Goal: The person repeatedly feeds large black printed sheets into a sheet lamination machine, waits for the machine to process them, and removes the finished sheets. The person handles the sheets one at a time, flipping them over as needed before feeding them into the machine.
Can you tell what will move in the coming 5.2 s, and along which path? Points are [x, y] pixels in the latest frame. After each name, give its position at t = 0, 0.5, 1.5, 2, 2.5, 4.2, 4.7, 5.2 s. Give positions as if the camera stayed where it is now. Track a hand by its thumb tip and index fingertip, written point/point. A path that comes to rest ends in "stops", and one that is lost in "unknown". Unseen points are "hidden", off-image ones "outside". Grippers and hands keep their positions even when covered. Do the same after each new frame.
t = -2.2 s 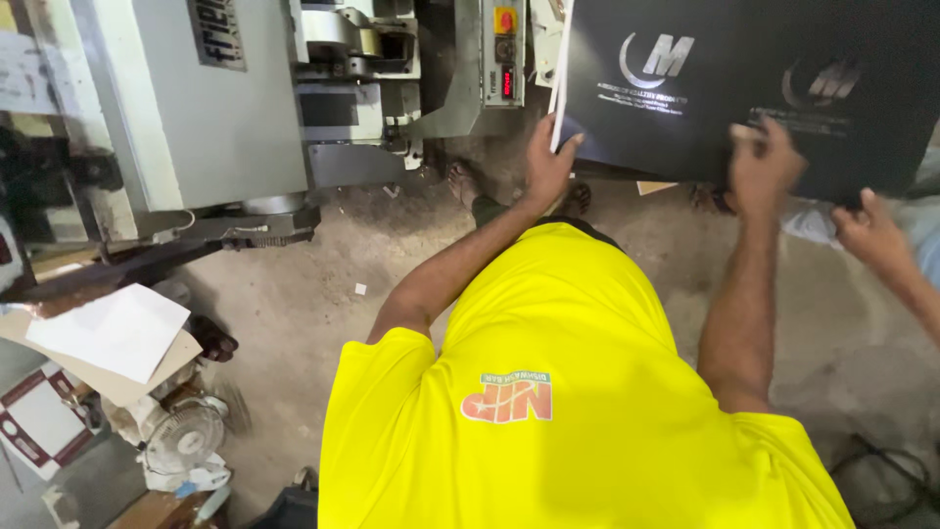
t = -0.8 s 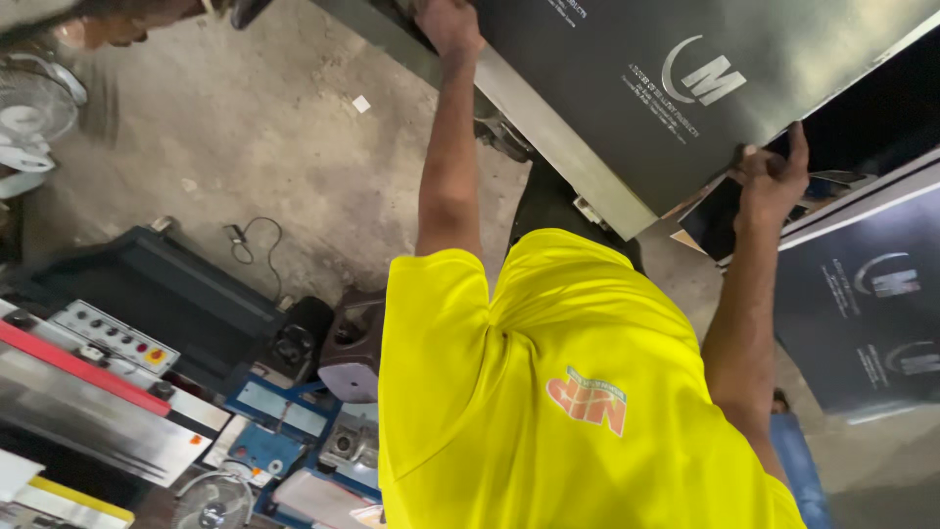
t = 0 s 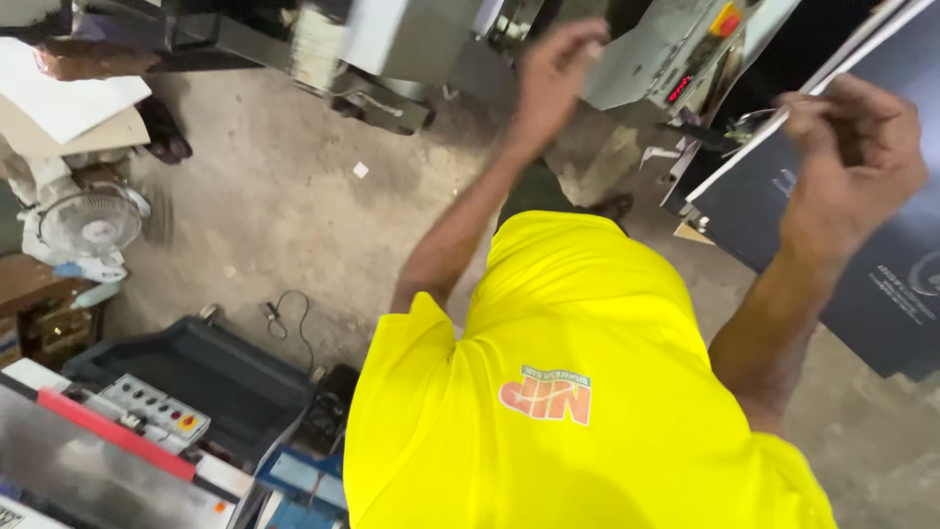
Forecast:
black printed sheet: [889, 250] [866, 132] [784, 15] outside outside hidden hidden hidden
black printed sheet: hidden hidden [841, 112] [841, 112] [841, 112] outside outside outside
left hand: [589, 54]/[592, 34] [701, 171]/[685, 116] outside unknown
right hand: [808, 138]/[840, 105] [780, 206]/[821, 213] [885, 140]/[893, 117] outside outside outside outside outside

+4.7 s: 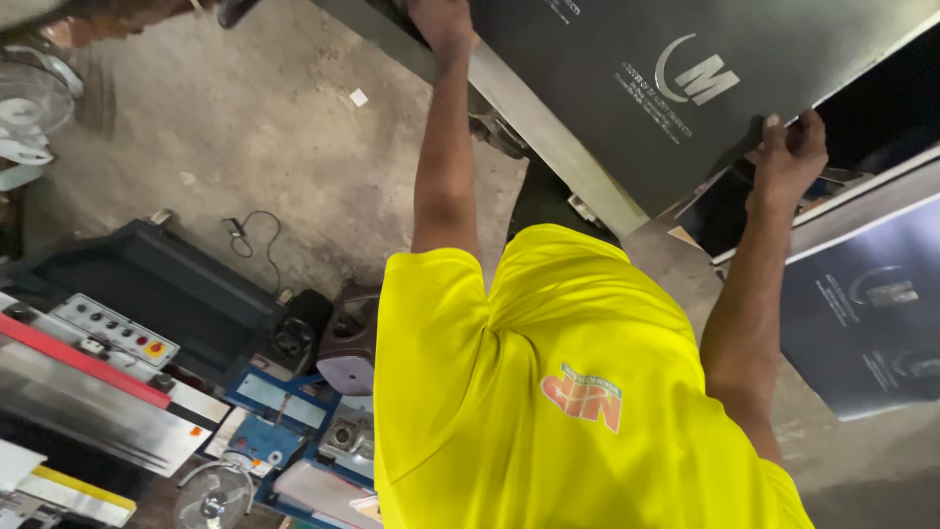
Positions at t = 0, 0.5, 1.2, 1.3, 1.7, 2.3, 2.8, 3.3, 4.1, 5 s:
black printed sheet: [676, 66] [536, 61] hidden hidden hidden hidden hidden hidden hidden hidden
black printed sheet: [874, 309] [874, 309] [863, 297] [865, 292] [902, 288] [805, 110] [656, 40] [555, 34] hidden hidden
black printed sheet: hidden hidden hidden hidden hidden [859, 315] [859, 315] [859, 315] [899, 293] [811, 108]
right hand: [769, 119]/[791, 104] [786, 178]/[826, 153] [782, 311]/[818, 334] [787, 307]/[816, 325] [841, 381]/[882, 395] [880, 228]/[925, 201] [733, 120]/[765, 97] [672, 357]/[697, 316] [805, 293]/[823, 315] [869, 232]/[896, 209]

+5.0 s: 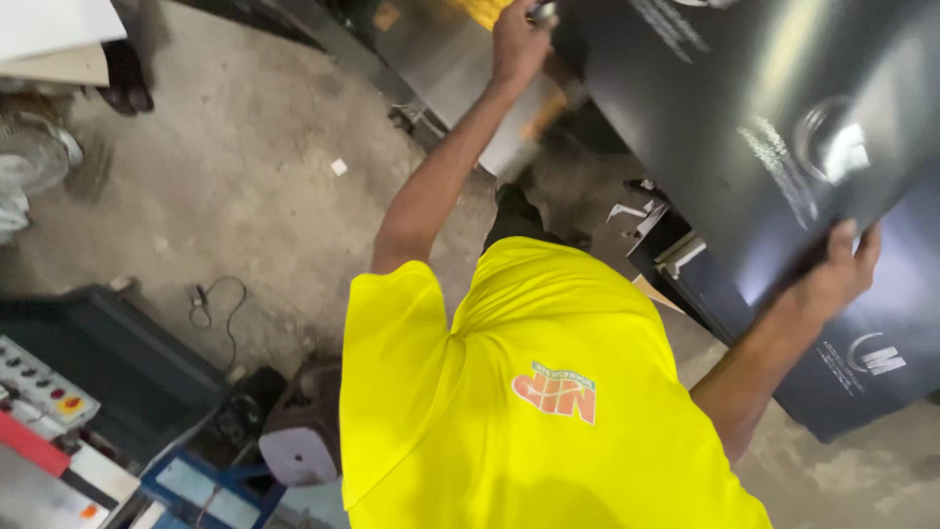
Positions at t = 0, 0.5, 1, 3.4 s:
black printed sheet: [771, 110] [648, 45] outside hidden
left hand: [551, 16]/outside [462, 1]/[459, 3] outside unknown
right hand: [842, 230]/[861, 212] [707, 132]/[743, 117] [719, 121]/[745, 101] [712, 97]/[738, 79]

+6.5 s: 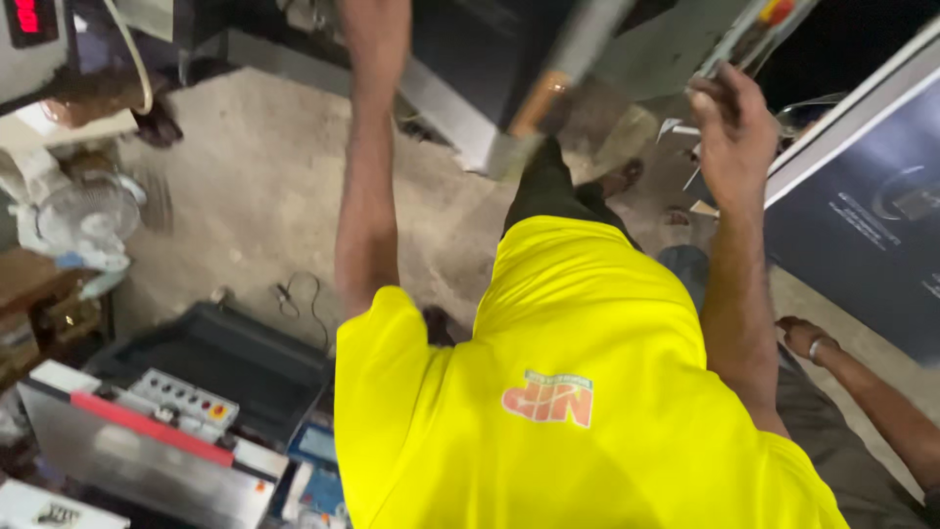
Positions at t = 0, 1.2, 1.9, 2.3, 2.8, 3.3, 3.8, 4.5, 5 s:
black printed sheet: [874, 220] outside outside outside outside hidden hidden hidden hidden
black printed sheet: hidden hidden [892, 186] [892, 186] [892, 186] [915, 200] [928, 173] [796, 8] outside
left hand: outside [822, 145]/[841, 82] unknown
right hand: [709, 111]/[732, 81] [895, 314]/[925, 319] [846, 78]/[918, 54] [707, 47]/[744, 20] [817, 289]/[784, 250] [870, 235]/[921, 248] [890, 253]/outside [909, 134]/[938, 101] [703, 29]/outside

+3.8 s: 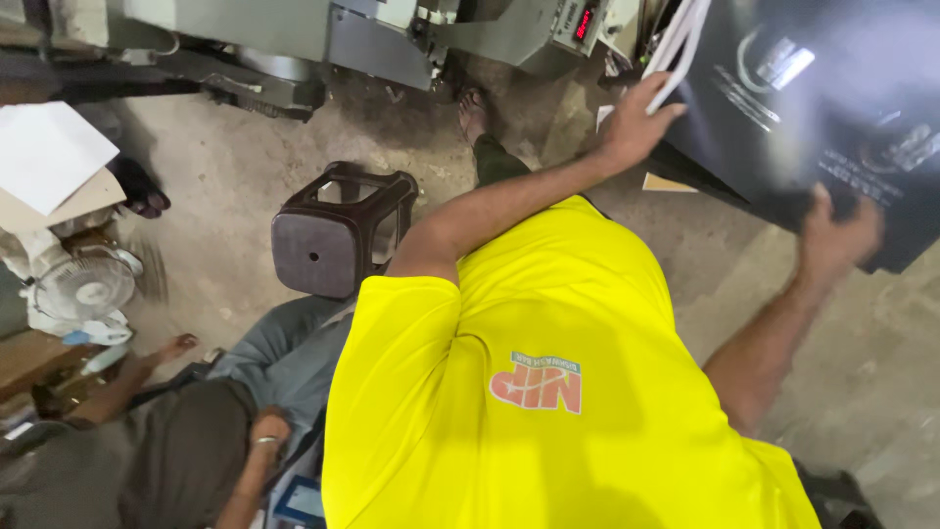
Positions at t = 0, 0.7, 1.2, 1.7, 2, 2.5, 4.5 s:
black printed sheet: [815, 103] outside outside outside hidden hidden hidden
black printed sheet: hidden [871, 172] [871, 172] [871, 172] [871, 172] [834, 75] hidden
right hand: [814, 193]/[865, 187] [763, 59]/[786, 26] [581, 10]/outside outside [766, 86]/[814, 68] [757, 130]/[794, 133] outside

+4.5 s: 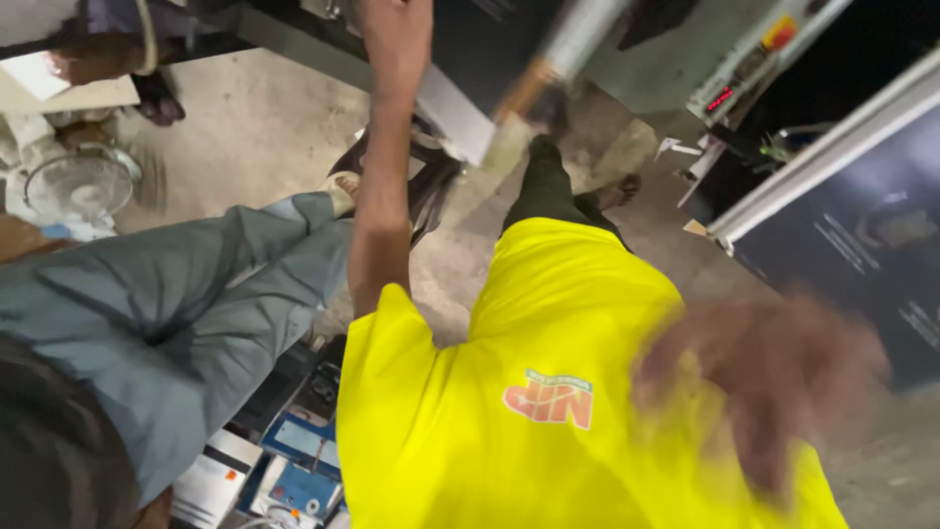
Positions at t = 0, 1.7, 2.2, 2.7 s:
black printed sheet: [867, 235] [800, 95] [635, 54] hidden
right hand: [700, 242]/[707, 232] [898, 211]/[932, 190] [724, 104]/[760, 81] [704, 106]/[730, 76]

